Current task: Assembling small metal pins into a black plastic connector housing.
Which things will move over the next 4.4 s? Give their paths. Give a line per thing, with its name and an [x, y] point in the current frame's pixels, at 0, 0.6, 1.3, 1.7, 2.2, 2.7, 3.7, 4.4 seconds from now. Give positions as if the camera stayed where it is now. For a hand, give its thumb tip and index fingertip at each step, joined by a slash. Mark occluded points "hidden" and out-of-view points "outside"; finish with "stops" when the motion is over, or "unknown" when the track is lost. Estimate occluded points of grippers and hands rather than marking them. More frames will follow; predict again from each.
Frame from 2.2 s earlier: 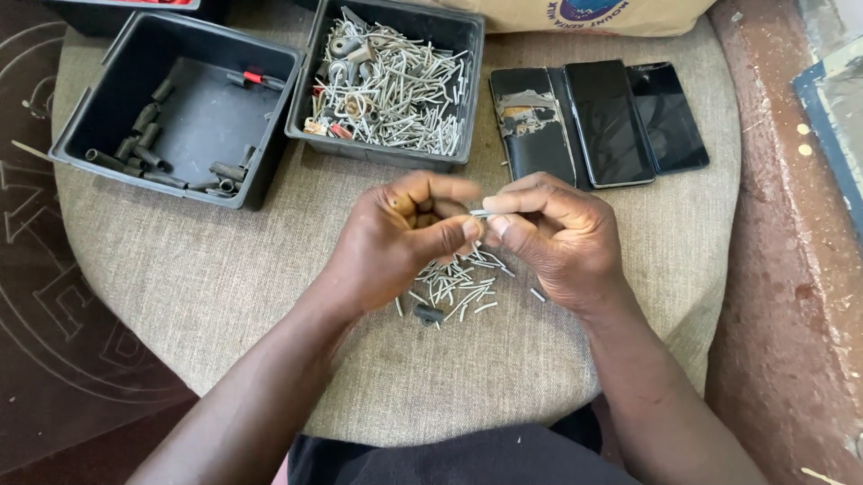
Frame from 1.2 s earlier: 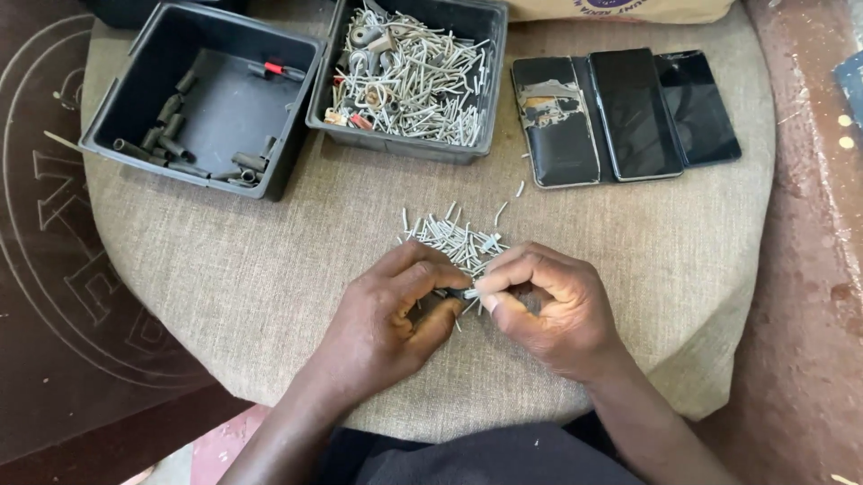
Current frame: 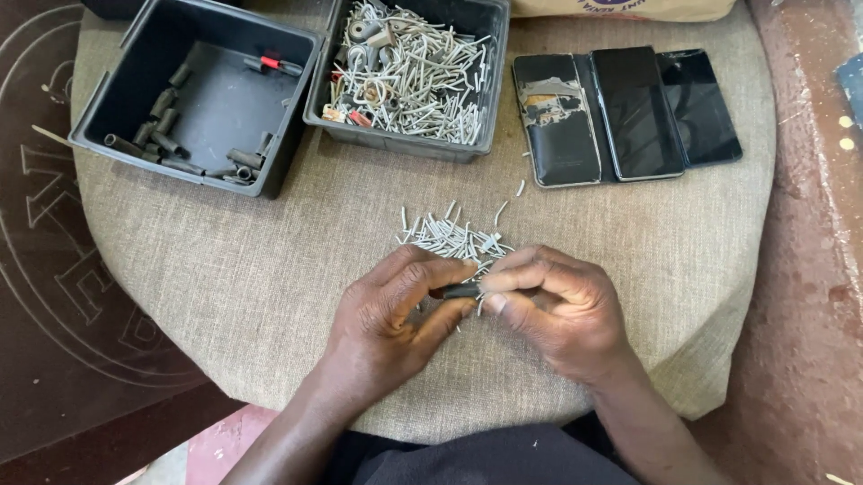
black plastic connector housing: [457, 291] [421, 284] hidden hidden [464, 257] [468, 254] [475, 266] [473, 290]
small bunch of metal pins: [483, 291] [561, 231] [541, 243] [530, 252] [510, 269] [515, 272] [522, 264] [498, 294]
left hand: [471, 305]/[467, 268] [432, 295]/[453, 293] [488, 265]/[472, 277] [475, 265]/[480, 267] [487, 264]/[502, 265] [500, 269]/[515, 263] [517, 271]/[535, 256] [479, 303]/[494, 224]
right hand: [491, 302]/[490, 289] [568, 242]/[571, 228] [551, 256]/[550, 240] [540, 262]/[536, 252] [520, 277]/[515, 263] [526, 281]/[524, 262] [535, 278]/[535, 257] [516, 302]/[508, 287]

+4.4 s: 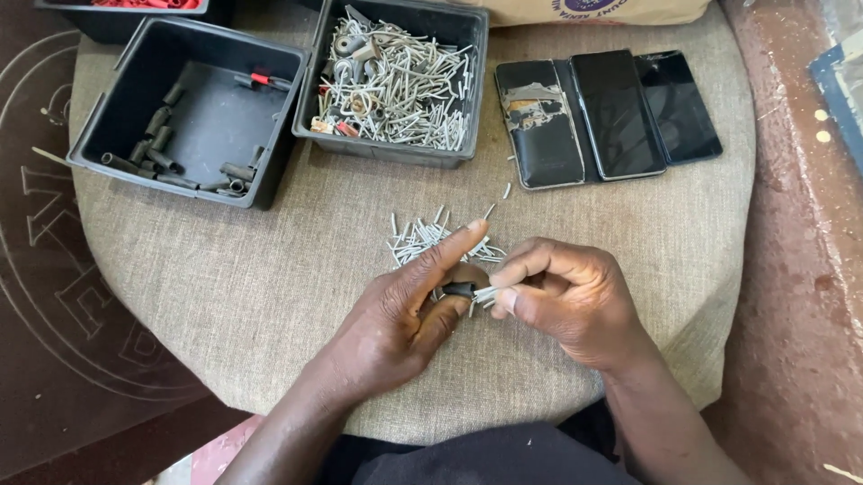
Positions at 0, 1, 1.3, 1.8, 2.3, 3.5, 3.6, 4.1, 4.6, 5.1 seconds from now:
black plastic connector housing: [458, 290] [458, 282] [451, 278] [452, 281] [447, 281] [444, 275] [442, 276] [438, 279] [429, 276] [444, 286]
small bunch of metal pins: [485, 294] [480, 282] [480, 277] [478, 277] [471, 274] [465, 276] [465, 276] [463, 281] [455, 275] [467, 280]
left hand: [467, 303]/[477, 226] [453, 297]/[473, 236] [454, 288]/[467, 261] [466, 295]/[476, 259] [462, 284]/[472, 254] [458, 285]/[460, 246] [458, 284]/[460, 245] [456, 290]/[460, 250] [441, 284]/[453, 252] [458, 289]/[468, 264]
right hand: [503, 301]/[495, 286] [495, 282]/[484, 269] [494, 279]/[482, 265] [489, 277]/[479, 267] [483, 274]/[474, 263] [479, 281]/[474, 272] [478, 284]/[473, 275] [472, 290]/[469, 283] [472, 294]/[459, 275] [481, 294]/[466, 277]

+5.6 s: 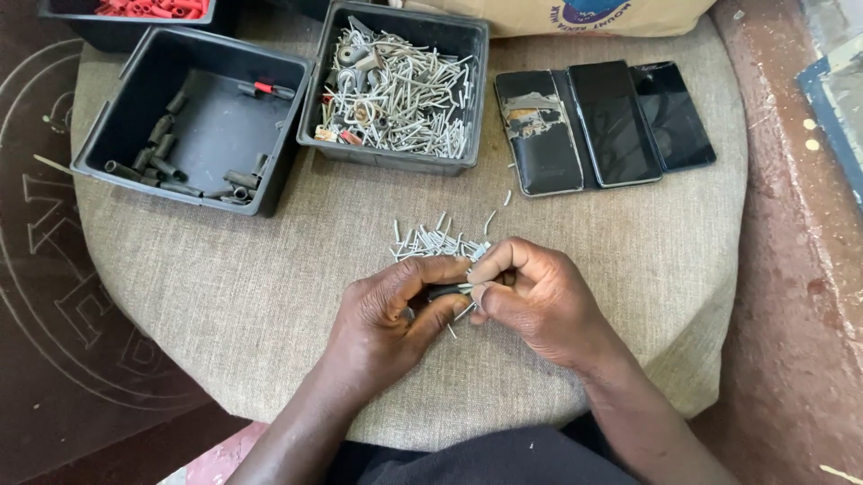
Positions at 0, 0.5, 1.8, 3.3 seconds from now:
left hand: [459, 295]/[466, 264] [466, 301]/[465, 274] [455, 297]/[468, 272] [432, 278]/[461, 268]

